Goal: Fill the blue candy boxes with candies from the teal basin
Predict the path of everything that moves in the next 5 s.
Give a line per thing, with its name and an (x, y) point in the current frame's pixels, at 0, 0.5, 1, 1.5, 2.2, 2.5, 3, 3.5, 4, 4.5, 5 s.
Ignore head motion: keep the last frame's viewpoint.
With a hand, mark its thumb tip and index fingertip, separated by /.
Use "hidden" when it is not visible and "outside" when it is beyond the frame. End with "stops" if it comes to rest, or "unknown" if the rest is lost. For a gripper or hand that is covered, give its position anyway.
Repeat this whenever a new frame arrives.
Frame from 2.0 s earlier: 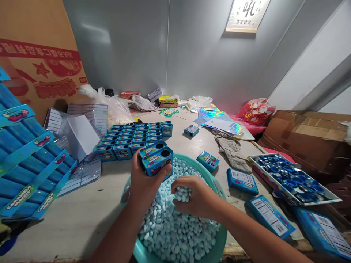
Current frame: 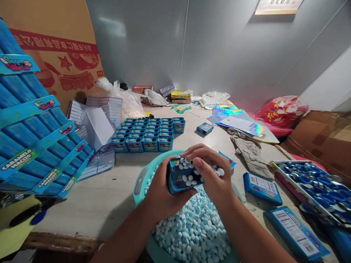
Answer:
pair of blue candy boxes: (183, 175) (181, 172) (171, 163) (176, 162) (181, 170) (185, 176) (184, 175) (183, 176) (183, 174) (182, 177) (175, 170)
handful of blue and white candies: hidden hidden hidden hidden (217, 156) (201, 154) (199, 162) (192, 171) (194, 168) hidden hidden
left hand: (194, 189)/(178, 157) (190, 182)/(172, 155) (184, 174)/(165, 151) (188, 173)/(169, 149) (190, 183)/(175, 157) (195, 192)/(183, 161) (194, 191)/(179, 157) (195, 192)/(180, 158) (193, 189)/(180, 158) (191, 191)/(177, 157) (189, 184)/(173, 154)
right hand: (190, 157)/(188, 161) (195, 162)/(197, 140) (194, 218)/(188, 179) (178, 208)/(175, 182) (197, 163)/(203, 154) (186, 152)/(193, 147) (185, 155)/(191, 156) (196, 156)/(187, 164) (182, 179)/(183, 159) (176, 199)/(173, 155) (187, 171)/(172, 167)

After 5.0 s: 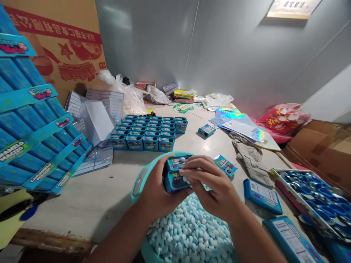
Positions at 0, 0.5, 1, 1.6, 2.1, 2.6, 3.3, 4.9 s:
pair of blue candy boxes: (178, 174) (178, 173) (177, 174) (177, 171) (178, 176) (179, 174) (181, 181) (181, 176)
left hand: (192, 189)/(176, 157) (189, 185)/(173, 156) (189, 182)/(174, 156) (187, 181)/(172, 156) (186, 187)/(174, 158) (186, 185)/(170, 156) (192, 193)/(174, 159) (193, 193)/(165, 150)
right hand: (192, 177)/(177, 172) (191, 175)/(184, 174) (189, 171)/(183, 173) (191, 172)/(188, 174) (189, 175)/(193, 185) (198, 167)/(198, 167) (199, 163)/(194, 174) (186, 200)/(177, 164)

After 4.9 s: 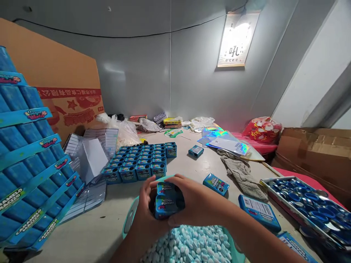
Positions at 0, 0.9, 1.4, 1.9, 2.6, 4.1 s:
pair of blue candy boxes: (167, 200) (173, 157) stops
blue candy box: (216, 185) hidden hidden (215, 176) (195, 226) (165, 208)
blue candy box: (259, 212) (259, 212) (259, 212) (259, 212) (259, 212) (240, 183)
right hand: (173, 225)/(163, 189) (171, 158)/(170, 151) (179, 157)/(176, 149) (216, 187)/(206, 169) (198, 212)/(188, 190) (268, 190)/(273, 186)

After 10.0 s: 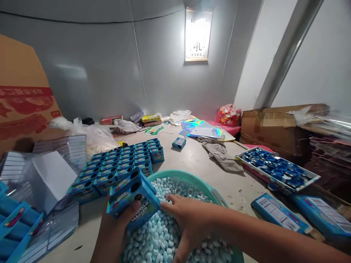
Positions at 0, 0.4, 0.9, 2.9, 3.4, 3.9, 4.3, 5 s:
blue candy box: (125, 184) (135, 184) (132, 185) hidden hidden hidden (138, 187) (152, 190)
blue candy box: (136, 202) (141, 203) (139, 206) hidden hidden hidden (143, 206) (157, 205)
handful of blue and white candies: hidden hidden hidden hidden hidden hidden (178, 219) (160, 176)
left hand: (140, 194)/(125, 179) (146, 198)/(130, 183) (145, 203)/(128, 182) unknown
right hand: outside/(155, 205) (171, 236)/(155, 216) (170, 233)/(157, 218) (167, 237)/(162, 204) unknown

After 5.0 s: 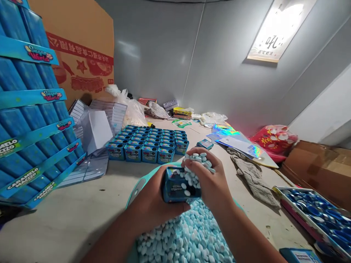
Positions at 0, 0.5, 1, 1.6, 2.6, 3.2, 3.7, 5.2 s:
blue candy box: (180, 174) (177, 173) (178, 174) (180, 173) (177, 171) (178, 176) (178, 176) (172, 172)
blue candy box: (182, 189) (180, 190) (177, 190) (181, 191) (178, 187) (180, 195) (180, 192) (174, 189)
handful of blue and white candies: (198, 164) (195, 174) (194, 177) hidden hidden hidden hidden hidden
handful of blue and white candies: hidden hidden hidden hidden (197, 203) (192, 170) (185, 184) hidden
left hand: (188, 205)/(179, 170) (189, 203)/(179, 168) (187, 204)/(176, 168) (191, 204)/(179, 170) (188, 203)/(175, 167) (189, 208)/(179, 171) (189, 209)/(178, 168) (183, 200)/(164, 174)
right hand: (185, 158)/(187, 155) (184, 171)/(186, 167) (214, 171)/(189, 152) (186, 261)/(186, 210) (194, 212)/(190, 204) (185, 165)/(183, 158) (184, 168)/(184, 169) (184, 182)/(176, 176)

